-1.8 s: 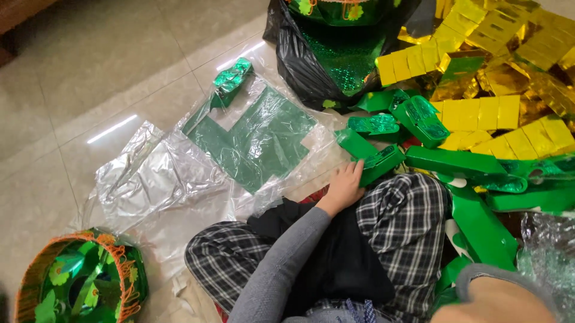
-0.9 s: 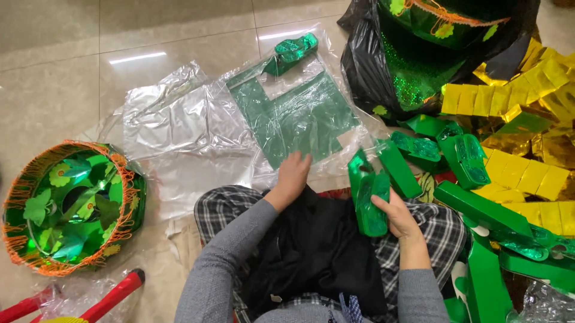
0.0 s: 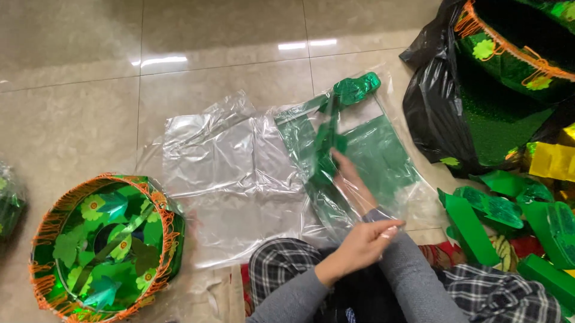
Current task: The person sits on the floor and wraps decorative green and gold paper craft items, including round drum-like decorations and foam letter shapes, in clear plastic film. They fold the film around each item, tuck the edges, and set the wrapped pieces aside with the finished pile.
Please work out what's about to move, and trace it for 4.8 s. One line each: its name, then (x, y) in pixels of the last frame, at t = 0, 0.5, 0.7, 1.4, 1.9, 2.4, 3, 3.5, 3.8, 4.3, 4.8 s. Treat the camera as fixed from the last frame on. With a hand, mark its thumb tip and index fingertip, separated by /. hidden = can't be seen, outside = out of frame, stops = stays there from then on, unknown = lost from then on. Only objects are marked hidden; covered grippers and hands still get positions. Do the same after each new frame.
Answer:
green foil paper shoe: (325, 148) (298, 138) (293, 131) (285, 125) stops
clear plastic bag: (355, 161) (361, 161) (360, 157) (355, 149) (367, 162) (379, 181) (371, 186) (370, 189) (373, 193) (363, 180) (368, 176)
left hand: (393, 231)/(403, 224) (397, 237)/(412, 234) (392, 234)/(409, 230) (383, 227)/(396, 220) (381, 231)/(387, 214) (376, 220)/(379, 217) (361, 213)/(370, 210) (363, 222)/(371, 213) (373, 229)/(374, 209) (350, 214)/(360, 199) (355, 215)/(361, 195)
right hand: (321, 156)/(322, 162) (301, 134)/(300, 139) (297, 129)/(297, 132) (327, 124)/(333, 110) (322, 165)/(320, 151) (404, 223)/(401, 210) outside outside outside outside outside

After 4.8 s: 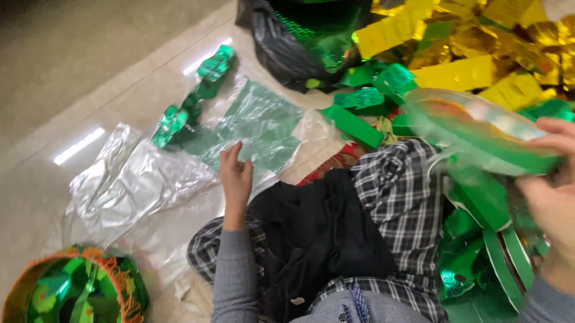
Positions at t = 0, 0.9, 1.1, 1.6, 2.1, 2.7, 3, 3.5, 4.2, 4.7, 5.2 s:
oval green box with red lid: (481, 132) (247, 111) stops
gold foil ingot strip: (452, 74) (452, 74) (452, 74) (452, 74) (453, 81) (405, 74) (290, 156) (274, 118) (210, 141) stops
left hand: (247, 160)/(240, 143) (254, 178)/(261, 157) (254, 175)/(260, 157) (253, 167)/(256, 148) (253, 165)/(257, 146) (252, 167)/(252, 146) (266, 178)/(263, 149) (268, 185)/(272, 152) (267, 175)/(266, 141) (263, 173)/(259, 141) (178, 195)/(159, 189)
right hand: (503, 164)/(507, 140) (273, 124)/(264, 113) (272, 123)/(264, 116) (386, 89)/(384, 91) (422, 110)/(437, 102) (452, 76)/(460, 75) (320, 148)/(323, 150) (302, 133)/(303, 135) (273, 166)/(283, 174) (290, 189)/(296, 190) (304, 206)/(299, 211)

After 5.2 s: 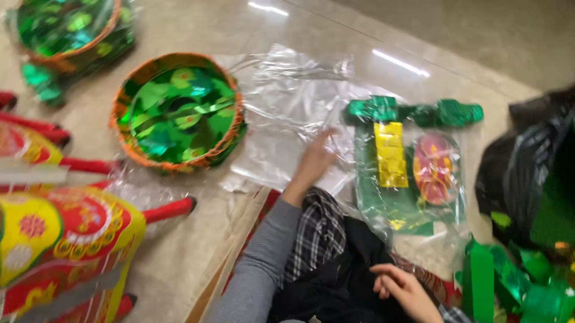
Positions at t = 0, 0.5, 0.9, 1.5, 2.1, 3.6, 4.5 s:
clear plastic bag: (411, 175) (411, 175) (411, 175) (397, 166) (399, 159) (408, 173) (404, 172)
round green hat with orange fringe: (178, 111) (183, 110) (344, 84) outside outside (440, 214) (440, 202)
left hand: (334, 154)/(331, 135) (217, 140)/(222, 137) (327, 176)/(334, 175) (416, 280)/(421, 269) (372, 214)/(415, 194) (383, 264)/(400, 259) (395, 279)/(415, 274)
right hand: (383, 278)/(371, 272) (375, 282)/(364, 270) (426, 271)/(437, 232) outside outside/(502, 317) (451, 264)/(458, 285) (448, 252)/(454, 271)

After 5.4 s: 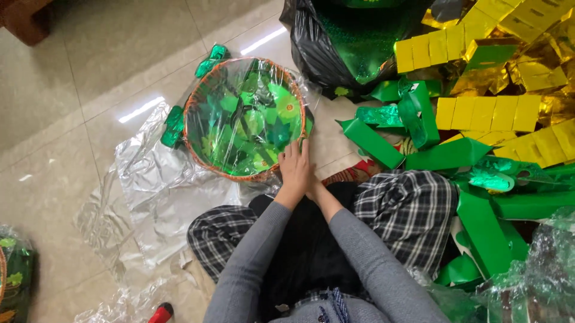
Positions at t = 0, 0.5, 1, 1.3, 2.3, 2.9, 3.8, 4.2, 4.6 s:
clear plastic bag: (247, 121) (245, 123) (240, 120) (243, 118) (228, 103) (264, 120) (197, 125) (193, 173) (191, 136)
round green hat with orange fringe: (246, 118) (245, 121) (239, 115) (243, 115) (217, 100) (243, 134) (220, 146) (195, 180) (194, 144)
left hand: (309, 156)/(305, 142) (304, 136)/(297, 136) (288, 136)/(288, 138) (285, 136)/(287, 131) (178, 40)/(178, 48) (143, 80)/(149, 84) (163, 26)/(155, 51) (154, 56)/(142, 60) (114, 51)/(95, 67)
right hand: (294, 177)/(304, 155) (291, 171)/(286, 159) (305, 161)/(301, 160) (298, 149)/(311, 141) (261, 59)/(256, 57) (285, 12)/(278, 22) outside (135, 30)/(96, 9) (82, 22)/(86, 34)

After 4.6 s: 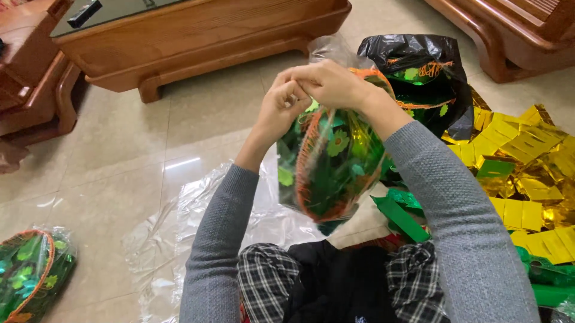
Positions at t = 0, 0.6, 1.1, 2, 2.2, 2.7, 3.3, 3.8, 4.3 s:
clear plastic bag: (331, 148) (332, 172) (330, 170) (322, 173) (323, 173) (310, 181) (309, 178) (322, 171) (329, 177)
round green hat with orange fringe: (331, 153) (331, 176) (331, 172) (323, 177) (324, 177) (310, 181) (308, 178) (320, 177) (329, 179)
left hand: (311, 101)/(302, 105) (325, 129)/(320, 130) (319, 128)/(316, 131) (310, 150)/(306, 148) (312, 139)/(307, 145) (294, 134)/(289, 132) (250, 162)/(236, 160) (296, 150)/(293, 163) (303, 135)/(304, 148)
right hand: (308, 87)/(304, 92) (317, 112)/(313, 113) (317, 119)/(316, 118) (320, 141)/(314, 130) (317, 142)/(308, 131) (313, 150)/(309, 147) (331, 131)/(329, 133) (324, 133)/(322, 132) (322, 140)/(319, 140)

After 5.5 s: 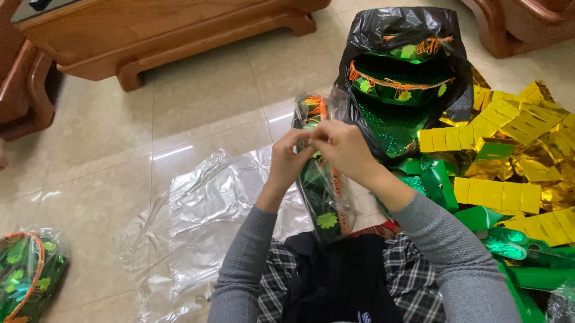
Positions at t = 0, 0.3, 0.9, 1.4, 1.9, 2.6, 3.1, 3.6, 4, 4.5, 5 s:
left hand: (321, 145)/(316, 134) (318, 148)/(318, 145) (312, 141)/(309, 137) (301, 131)/(303, 139) (302, 143)/(298, 149) (320, 136)/(312, 135) (316, 141)/(313, 137) (314, 145)/(310, 140) (308, 143)/(303, 139) (306, 135)/(304, 142) (303, 141)/(301, 145)
right hand: (313, 142)/(312, 140) (316, 135)/(308, 125) (312, 145)/(315, 144) (311, 133)/(292, 119) (312, 137)/(318, 136) (320, 135)/(323, 133) (316, 135)/(317, 137) (313, 134)/(310, 135) (314, 146)/(313, 144) (309, 137)/(302, 130) (311, 140)/(309, 140)

